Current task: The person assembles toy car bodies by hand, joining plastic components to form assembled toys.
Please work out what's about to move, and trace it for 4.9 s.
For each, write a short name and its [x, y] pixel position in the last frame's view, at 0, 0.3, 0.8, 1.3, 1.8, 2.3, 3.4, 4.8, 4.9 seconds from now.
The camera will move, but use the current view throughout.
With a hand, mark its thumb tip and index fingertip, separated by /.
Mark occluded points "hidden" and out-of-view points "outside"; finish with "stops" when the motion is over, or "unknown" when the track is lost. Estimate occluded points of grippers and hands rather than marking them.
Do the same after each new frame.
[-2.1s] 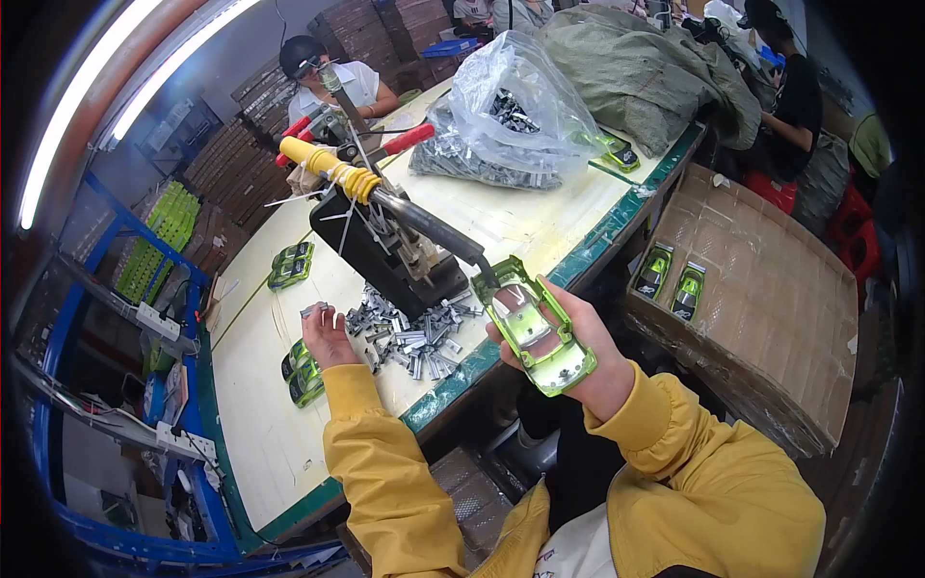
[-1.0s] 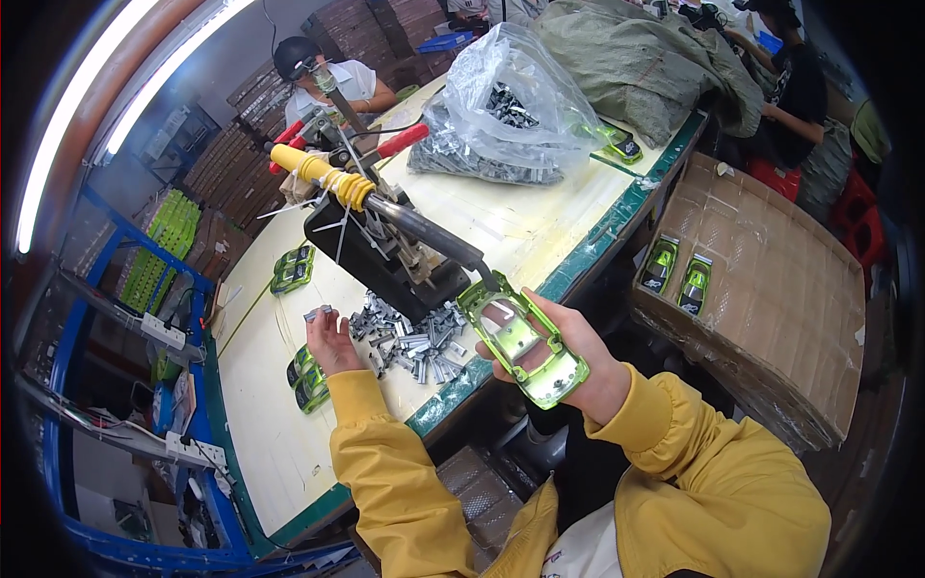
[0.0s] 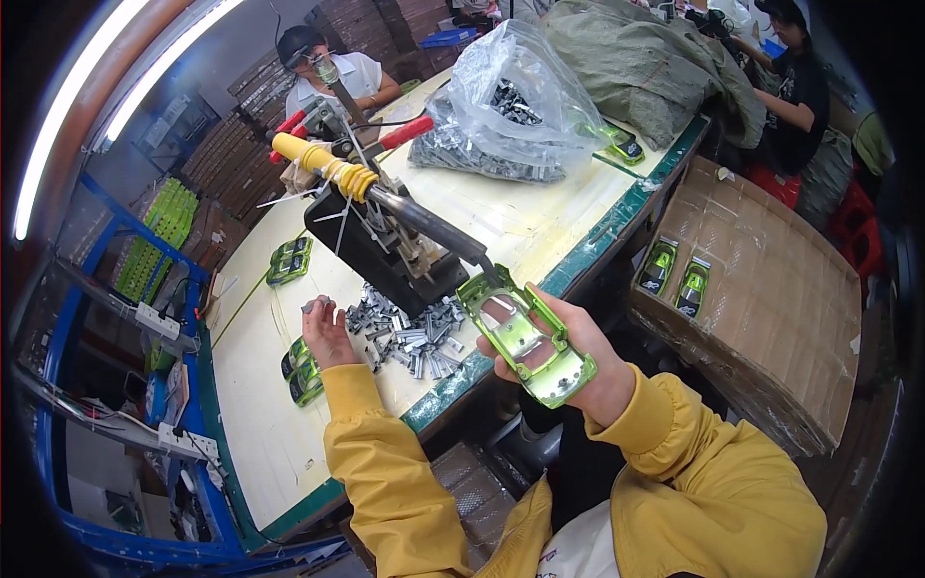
green toy car body: [525, 337] [526, 335] [527, 335] [527, 335] [572, 340] [744, 297] [724, 310] stops
green toy car body: [306, 383] [306, 383] [306, 383] [306, 383] [306, 383] [306, 383] [306, 383] [351, 400] [351, 400]
small silver toy spoiler: [315, 303] [316, 303] [318, 301] [319, 301] [322, 294] [306, 302] [284, 364] [318, 367] [322, 370]
left hand: [316, 304]/[313, 301] [317, 301]/[315, 299] [319, 302]/[317, 300] [321, 301]/[319, 298] [312, 298]/[317, 291] [306, 306]/[306, 303] [279, 364]/[281, 364] [317, 374]/[316, 373] [318, 374]/[320, 375]
right hand: [534, 285]/[494, 299] [536, 284]/[496, 298] [537, 284]/[497, 301] [536, 286]/[495, 298] [580, 297]/[548, 309] [749, 276]/[752, 261] [469, 463]/[438, 441] [375, 412]/[345, 366] [377, 412]/[347, 366]

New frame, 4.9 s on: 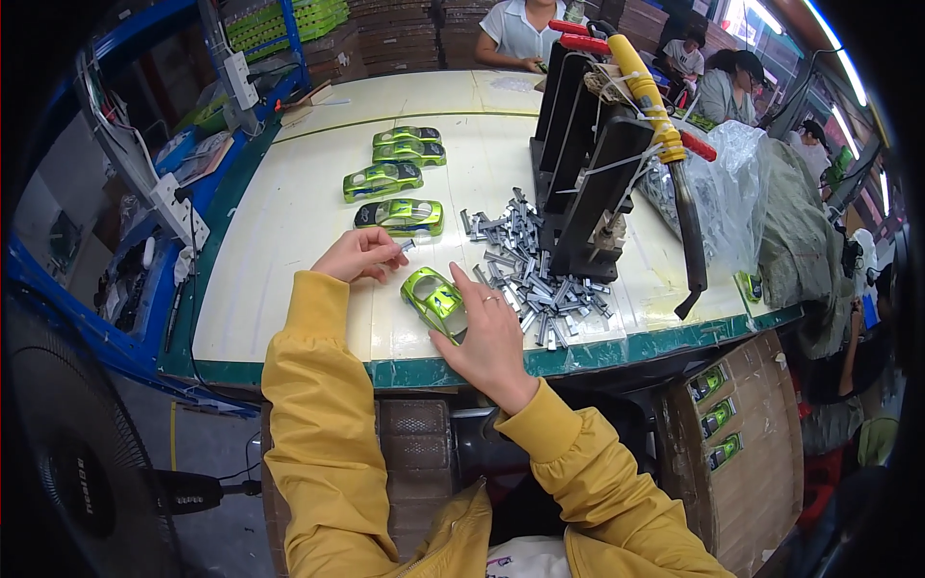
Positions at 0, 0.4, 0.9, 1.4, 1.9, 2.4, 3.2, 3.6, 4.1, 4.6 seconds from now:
green toy car body: [437, 302] [434, 307] [432, 305] [432, 304] [420, 305] [437, 300] [635, 401] [650, 378] [663, 371] [662, 371]
small silver toy spoiler: [405, 247] [415, 272] [409, 275] [411, 274] hidden hidden hidden hidden hidden hidden
left hand: [399, 247]/[396, 250] [408, 268]/[396, 272] [411, 272]/[389, 278] [410, 278]/[389, 280] [403, 280]/[395, 281] [387, 259]/[383, 257] [486, 265]/[493, 256] [479, 234]/[493, 219] [516, 251]/[519, 243] [573, 359]/[589, 344]
right hand: [443, 331]/[460, 266] [442, 333]/[458, 268] [441, 334]/[459, 269] [441, 333]/[459, 270] [426, 325]/[408, 268] [431, 321]/[412, 281] [661, 372]/[634, 351] [671, 351]/[648, 336] [684, 345]/[663, 328] [684, 346]/[662, 331]

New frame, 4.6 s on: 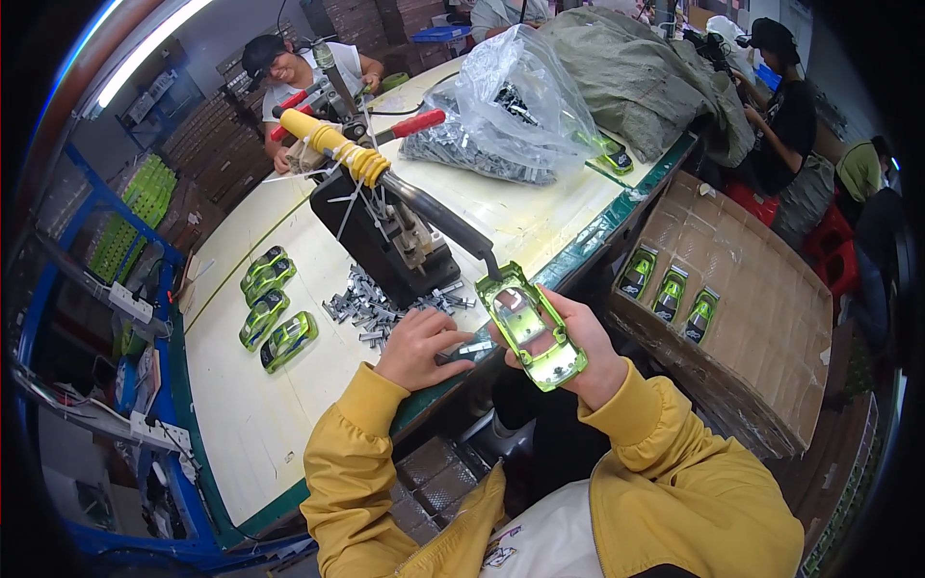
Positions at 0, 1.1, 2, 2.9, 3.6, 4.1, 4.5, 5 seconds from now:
green toy car body: [529, 327] [534, 321] [535, 321] [530, 324] [509, 336] [508, 335] [517, 335] [504, 333]
left hand: [466, 359]/[467, 340] [317, 280]/[314, 271] [316, 281]/[320, 275] [322, 279]/[325, 274] stops

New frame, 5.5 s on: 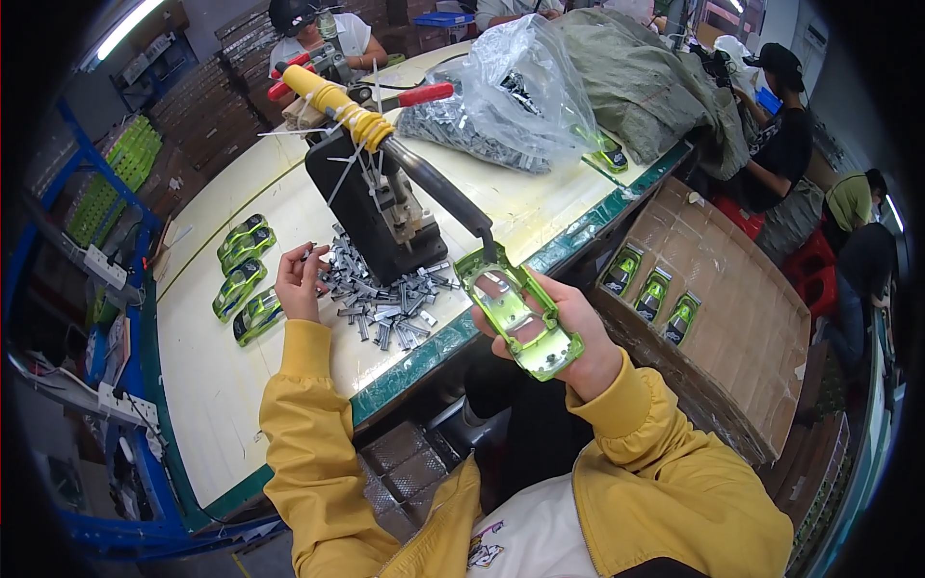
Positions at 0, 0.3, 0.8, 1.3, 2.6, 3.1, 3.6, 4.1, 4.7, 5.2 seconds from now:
green toy car body: [517, 312] [549, 316] [675, 256] [680, 242] [679, 250] stops
green toy car body: [257, 316] [257, 316] [257, 316] [257, 316] [280, 343] [283, 348] [311, 374] [305, 369] stops
small silver toy spoiler: [308, 251] [298, 248] [281, 241] [264, 235] [254, 312] [283, 325] [259, 320] [278, 330] [278, 346] [293, 354]
left hand: [311, 252]/[311, 245] [299, 246]/[307, 239] [295, 255]/[297, 245] [269, 243]/[259, 232] [266, 321]/[262, 317] [280, 333]/[274, 325] [266, 318]/[267, 311] [273, 323]/[276, 313] [274, 341]/[276, 329] [293, 345]/[292, 337]
right hand: [529, 268]/[493, 273] [559, 281]/[533, 284] [677, 242]/[686, 235] [670, 243]/[684, 226] [290, 367]/[293, 299] [320, 366]/[295, 309] [344, 383]/[324, 335] stops

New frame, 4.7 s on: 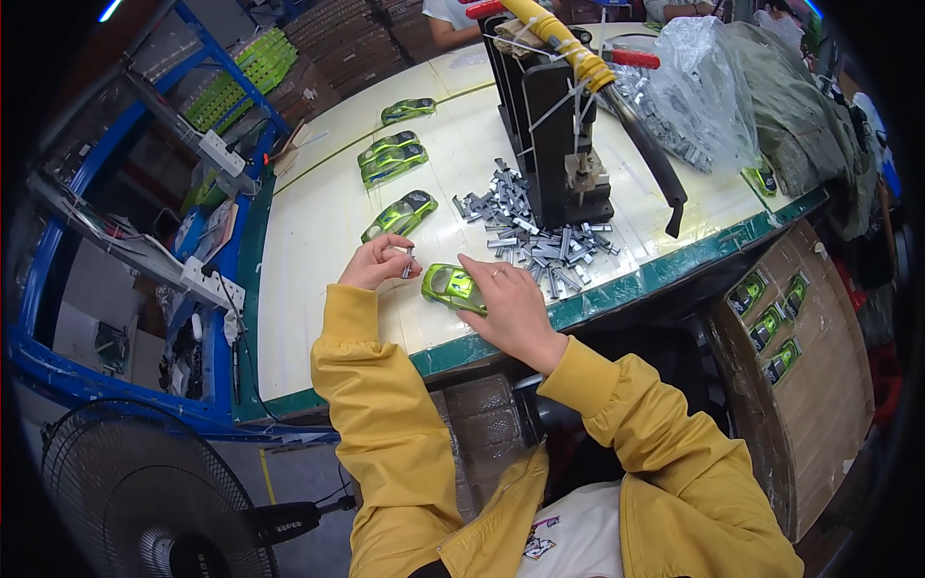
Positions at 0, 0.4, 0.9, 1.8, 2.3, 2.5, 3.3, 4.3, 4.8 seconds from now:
green toy car body: [455, 289] [458, 286] [460, 287] [449, 300] [647, 326] [670, 313] [703, 286] stops
small silver toy spoiler: [408, 263] [420, 275] [424, 276] hidden hidden hidden hidden hidden hidden
left hand: [406, 256]/[409, 245] [424, 265]/[424, 258] [428, 273]/[425, 263] [410, 254]/[416, 240] [488, 234]/[483, 228] [490, 224]/[484, 218] [463, 189]/[470, 188] [464, 196]/[473, 186] [470, 202]/[473, 182]
right hand: [469, 311]/[468, 258] [469, 310]/[469, 257] [468, 311]/[462, 257] [464, 322]/[428, 284] [638, 291]/[608, 286] [660, 282]/[634, 274] [700, 256]/[674, 241] [708, 256]/[683, 240] [710, 254]/[679, 238]

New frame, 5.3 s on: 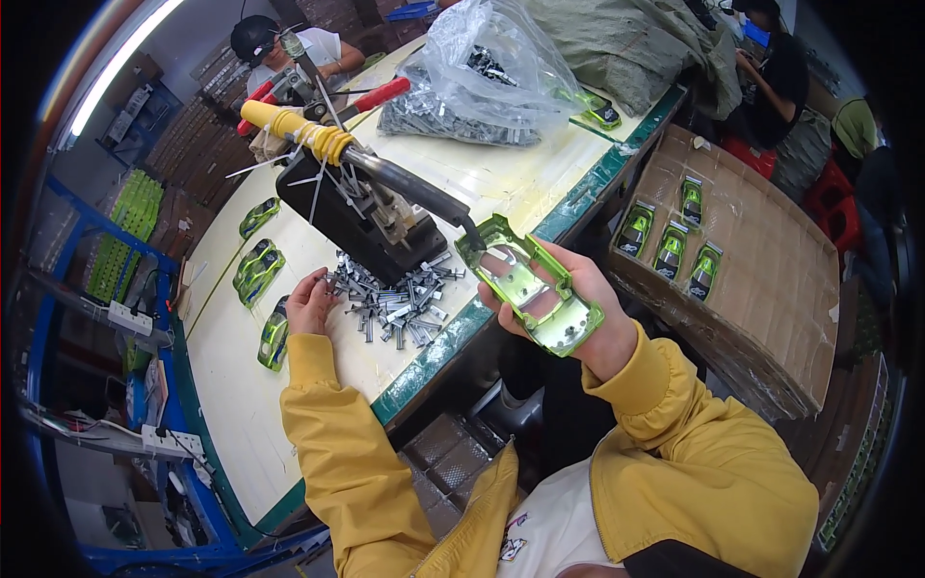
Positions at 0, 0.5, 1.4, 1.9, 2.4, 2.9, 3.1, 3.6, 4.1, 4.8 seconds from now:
green toy car body: [529, 286] [521, 291] [509, 295] [511, 295] [513, 294] [514, 294] [513, 293] [512, 297] [735, 240] [718, 211]
small silver toy spoiler: [327, 280] [317, 278] [311, 278] [310, 277] [313, 277] [315, 277] [315, 276] [316, 277] [310, 281] [248, 268]
left hand: [322, 282]/[323, 268] [311, 279]/[314, 267] [305, 279]/[306, 266] [310, 280]/[309, 267] [314, 280]/[313, 267] [317, 281]/[315, 267] [316, 281]/[315, 268] [315, 280]/[313, 266] [305, 279]/[305, 266] [253, 260]/[253, 261]
right hand: [537, 240]/[495, 241] [525, 247]/[485, 249] [516, 252]/[479, 256] [515, 251]/[479, 260] [518, 252]/[478, 255] [518, 251]/[479, 254] [518, 251]/[479, 254] [514, 255]/[481, 266] [727, 243]/[743, 228] [716, 211]/[728, 192]

